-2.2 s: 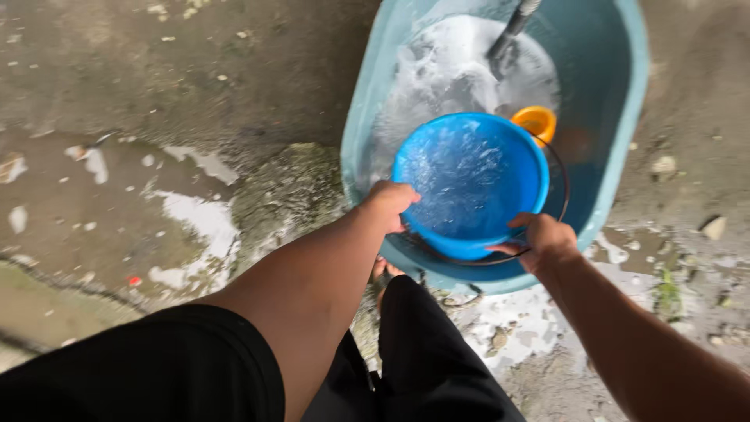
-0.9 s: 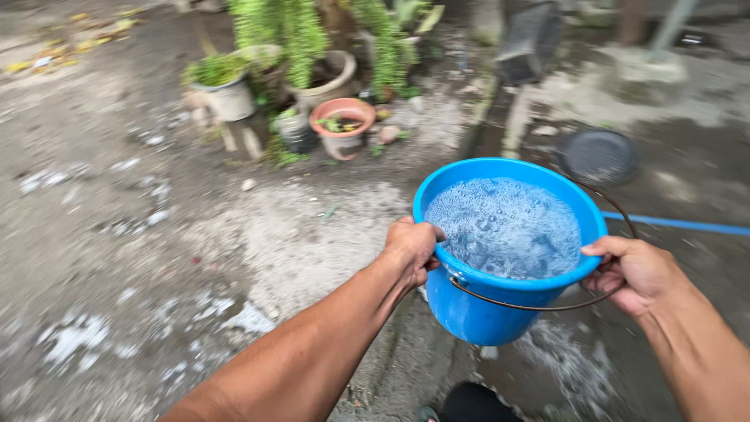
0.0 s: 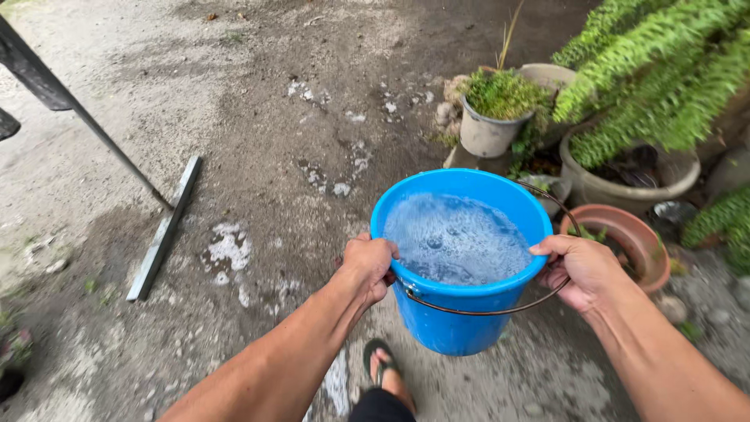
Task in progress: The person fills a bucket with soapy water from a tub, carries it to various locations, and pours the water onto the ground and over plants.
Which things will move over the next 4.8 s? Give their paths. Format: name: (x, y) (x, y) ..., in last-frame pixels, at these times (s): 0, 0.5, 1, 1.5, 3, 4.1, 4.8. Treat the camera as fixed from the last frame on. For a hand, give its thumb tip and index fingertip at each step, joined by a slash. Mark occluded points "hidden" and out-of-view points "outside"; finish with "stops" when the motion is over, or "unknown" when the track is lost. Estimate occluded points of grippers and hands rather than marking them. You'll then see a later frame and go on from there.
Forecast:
blue plastic bucket with wire handle: (459, 256) (405, 128) (340, 94) (232, 77) (227, 42) (275, 45) outside
left hand: (397, 252)/(387, 243) (358, 116)/(353, 114) (302, 91)/(306, 98) (193, 78)/(206, 84) (204, 48)/(206, 48) (265, 53)/(268, 63) (237, 36)/(241, 42)
right hand: (537, 248)/(544, 246) (467, 123)/(471, 124) (376, 82)/(381, 80) (246, 53)/(250, 49) (233, 10)/(233, 9) (280, 14)/(280, 13) outside

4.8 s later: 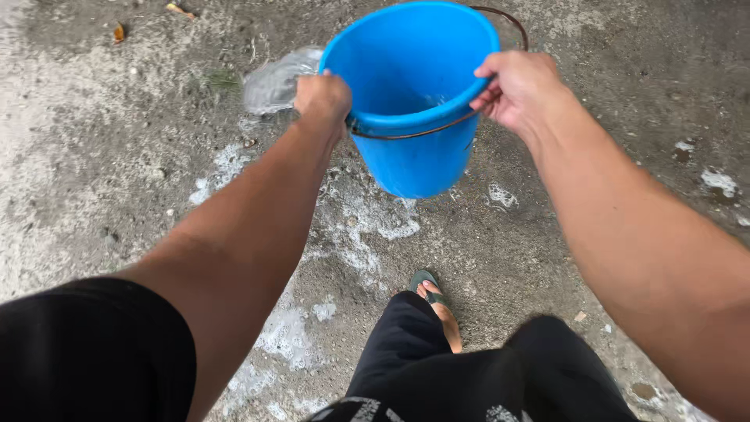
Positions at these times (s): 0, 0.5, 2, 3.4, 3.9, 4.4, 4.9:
blue plastic bucket with wire handle: (410, 94) (571, 170) (522, 95) outside (389, 146) (413, 251) outside
left hand: (399, 183)/(408, 189) (494, 164)/(497, 167) (475, 74)/(473, 80) outside (457, 34)/(464, 46) (485, 166)/(478, 164) (742, 334)/outside
right hand: (480, 69)/(489, 72) (629, 119)/(640, 120) outside/(532, 16) outside (389, 161)/(383, 174) (393, 270)/(391, 286) outside

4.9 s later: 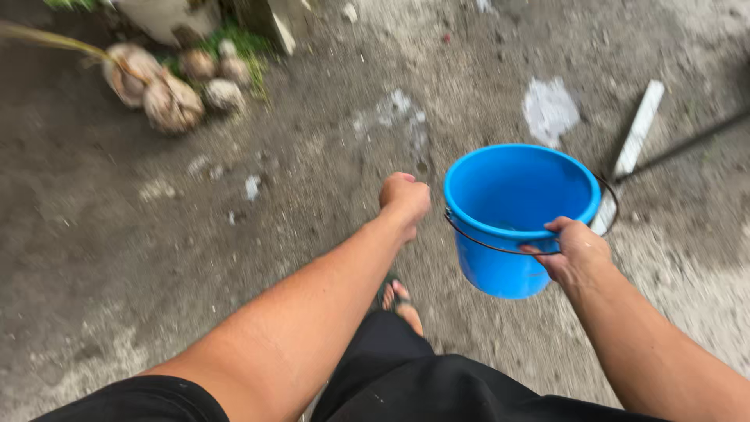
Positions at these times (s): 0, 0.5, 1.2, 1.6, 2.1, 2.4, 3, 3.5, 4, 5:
blue plastic bucket with wire handle: (519, 215) outside outside outside outside outside outside outside outside outside
left hand: (416, 188)/(412, 176) outside outside outside outside outside outside outside outside outside
right hand: (551, 224)/(557, 224) outside outside outside outside outside outside outside outside outside

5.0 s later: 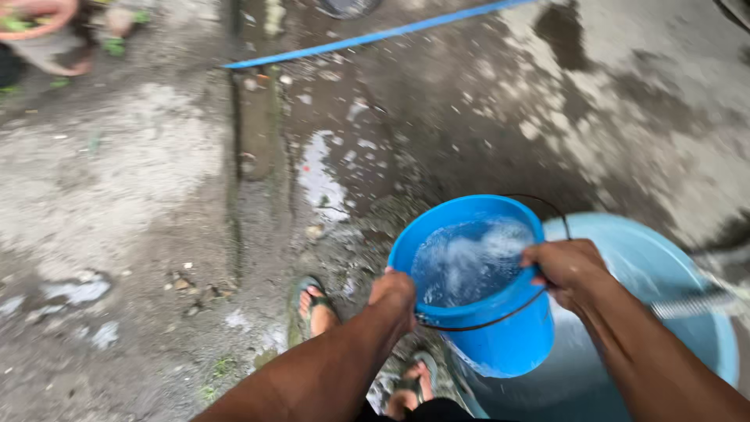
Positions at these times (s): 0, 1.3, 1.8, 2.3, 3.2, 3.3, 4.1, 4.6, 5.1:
blue plastic bucket with wire handle: (475, 279) (354, 155) (174, 131) (137, 85) (117, 58) (68, 39) outside outside outside
left hand: (418, 274)/(406, 279) (318, 193)/(317, 192) (166, 205)/(166, 205) (95, 128)/(97, 128) (90, 98)/(80, 93) (32, 67)/(19, 66) outside outside outside
right hand: (524, 258)/(529, 262) (337, 97)/(343, 91) (89, 78)/(99, 71) (147, 34)/(153, 27) outside outside outside outside outside

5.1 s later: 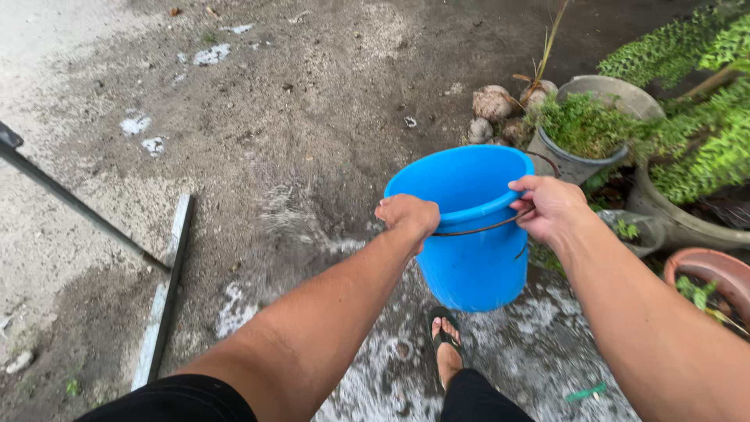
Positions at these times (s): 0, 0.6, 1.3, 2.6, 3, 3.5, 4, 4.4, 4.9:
blue plastic bucket with wire handle: (465, 225) (498, 157) (250, 89) (237, 196) (322, 288) outside hidden hidden hidden
left hand: (411, 217)/(415, 223) (439, 164)/(443, 166) (226, 142)/(223, 141) (232, 200)/(238, 230) (330, 267)/(372, 312) outside unknown
right hand: (512, 185)/(527, 189) (487, 104)/(495, 103) (181, 69)/(187, 65) (211, 179)/(213, 171) (267, 284)/(278, 287) outside outside unknown

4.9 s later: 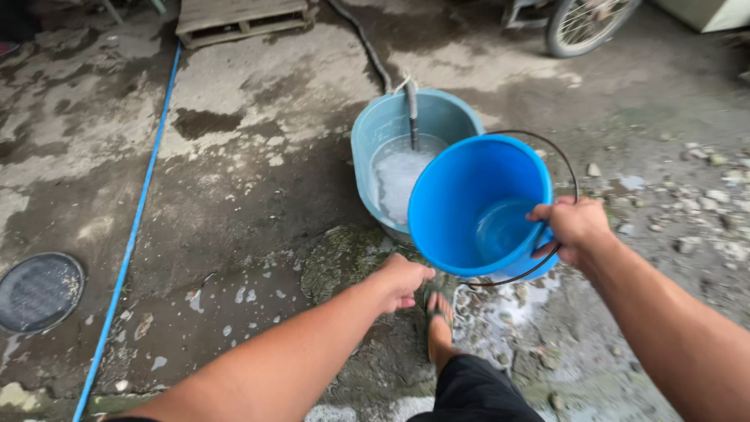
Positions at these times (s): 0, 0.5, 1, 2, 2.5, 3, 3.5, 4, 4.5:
blue plastic bucket with wire handle: (483, 207) (444, 185) (443, 202) (432, 205) (422, 182) (491, 174) (535, 384) outside hidden
left hand: (433, 269)/(421, 271) (402, 201)/(391, 204) (392, 197)/(384, 201) (384, 210)/(379, 214) (388, 186)/(379, 191) (480, 126)/(470, 141) (634, 317)/(595, 323) outside unknown
right hand: (531, 214)/(551, 207) (451, 179)/(456, 185) (436, 206)/(437, 204) (421, 207)/(428, 213) (449, 193)/(452, 198) (505, 210)/(512, 216) outside outside unknown

